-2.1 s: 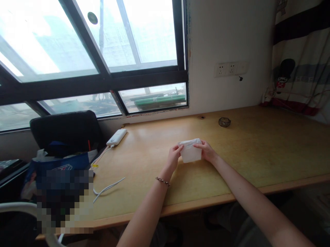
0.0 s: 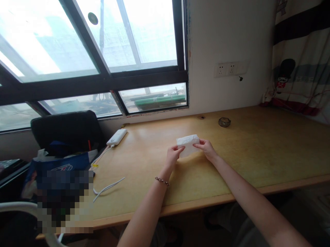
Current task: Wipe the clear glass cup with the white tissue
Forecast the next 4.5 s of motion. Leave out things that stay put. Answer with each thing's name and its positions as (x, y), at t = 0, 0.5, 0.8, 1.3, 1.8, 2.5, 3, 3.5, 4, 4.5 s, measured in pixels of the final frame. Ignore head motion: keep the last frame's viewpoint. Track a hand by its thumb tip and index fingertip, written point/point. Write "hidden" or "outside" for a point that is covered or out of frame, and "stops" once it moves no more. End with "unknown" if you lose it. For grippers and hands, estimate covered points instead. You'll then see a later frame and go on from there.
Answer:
left hand: (185, 147)/(185, 147) (183, 148)/(183, 143) (184, 148)/(183, 142) (181, 144)/(182, 145) (182, 145)/(182, 145) (183, 145)/(180, 141) (182, 145)/(184, 145) (183, 145)/(185, 145) (187, 148)/(189, 148) (183, 146)/(185, 148)
right hand: (194, 145)/(193, 141) (197, 145)/(195, 140) (194, 145)/(193, 143) (196, 141)/(196, 142) (196, 142)/(197, 143) (197, 140)/(199, 138) (200, 137)/(199, 133) (191, 146)/(183, 142) (189, 147)/(185, 140) (193, 143)/(192, 134)

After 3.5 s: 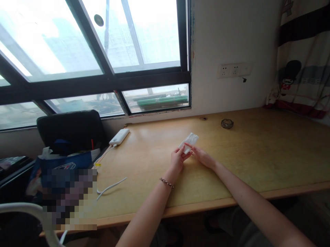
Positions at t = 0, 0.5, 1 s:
right hand: (194, 147)/(186, 144) (192, 149)/(187, 141) (196, 144)/(194, 136)

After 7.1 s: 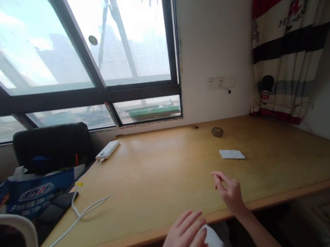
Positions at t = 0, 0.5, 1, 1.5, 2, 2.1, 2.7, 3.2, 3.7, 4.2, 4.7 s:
white tissue: (232, 154) (232, 154) (232, 154) (182, 157) (180, 159) (180, 159) (179, 159) (163, 169) (163, 169) (169, 166) (168, 167)
clear glass cup: (217, 132) (217, 132) (217, 132) (217, 132) (216, 132) (216, 132) (215, 133) (175, 149) (169, 152) (143, 148) (134, 147)
left hand: (201, 231)/(208, 223) (175, 159)/(173, 166) (176, 163)/(173, 170) (182, 170)/(185, 161) (182, 169)/(183, 166) (182, 169)/(183, 168) (182, 170)/(182, 171) (176, 163)/(179, 153) (171, 161)/(173, 156) (146, 155)/(147, 153) (137, 153)/(137, 149)
right hand: (214, 177)/(209, 175) (187, 155)/(188, 161) (206, 149)/(216, 145) (190, 149)/(188, 144) (217, 137)/(217, 132) (217, 137)/(217, 133) (215, 137)/(216, 134) (180, 154)/(178, 153) (171, 162)/(169, 159) (169, 170)/(166, 170) (166, 175)/(164, 173)

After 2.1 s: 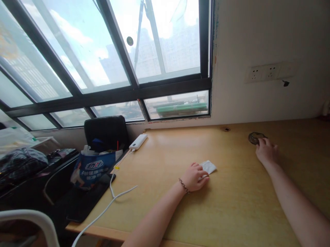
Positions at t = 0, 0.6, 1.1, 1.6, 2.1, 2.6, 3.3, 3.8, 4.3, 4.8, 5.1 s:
white tissue: (207, 167) (208, 171) (190, 187) (190, 187) (196, 179) (195, 179) (196, 177) (197, 178) (198, 178) (191, 182) (184, 182)
clear glass cup: (257, 139) (255, 140) (201, 154) (195, 157) (168, 146) (160, 143) stops
left hand: (208, 179)/(209, 178) (209, 181)/(208, 181) (202, 172)/(207, 160) (196, 167)/(199, 162) (170, 153)/(171, 152) (162, 148)/(162, 145) (162, 150)/(164, 145) (165, 148)/(168, 143) (165, 148)/(166, 142) (209, 188)/(209, 176) (197, 185)/(200, 177)
right hand: (258, 145)/(259, 140) (255, 144)/(256, 141) (206, 161)/(204, 158) (197, 169)/(194, 165) (193, 177)/(190, 175) (189, 180)/(187, 178) (190, 184)/(187, 176) (190, 184)/(187, 175) (190, 182)/(187, 176) (207, 165)/(203, 158) (209, 165)/(205, 160)

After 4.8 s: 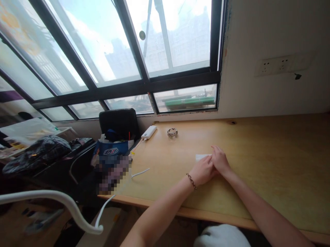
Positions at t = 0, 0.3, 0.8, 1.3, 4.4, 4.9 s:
white tissue: (203, 158) (197, 157) (173, 149) (171, 149) stops
left hand: (217, 169)/(217, 159) (206, 166)/(208, 161) (180, 153)/(181, 152) (176, 151)/(178, 154) unknown

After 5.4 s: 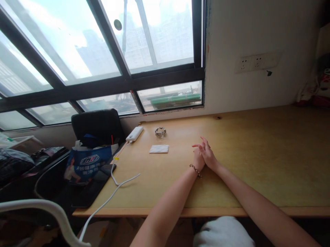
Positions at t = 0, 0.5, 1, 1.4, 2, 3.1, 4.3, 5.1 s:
white tissue: (159, 149) (159, 149) (159, 149) (159, 149) (159, 149) (159, 149) (159, 149) (207, 152)
left hand: (204, 143)/(210, 149) (204, 143)/(210, 148) (204, 143)/(210, 148) (204, 143)/(210, 148) (204, 143)/(210, 148) (204, 143)/(210, 148) (199, 144)/(200, 142) (207, 155)/(207, 153)
right hand: (200, 146)/(201, 137) (200, 146)/(200, 138) (200, 145)/(200, 138) (200, 145)/(200, 138) (200, 145)/(200, 138) (200, 145)/(200, 138) (205, 142)/(207, 136) (210, 141)/(211, 137)

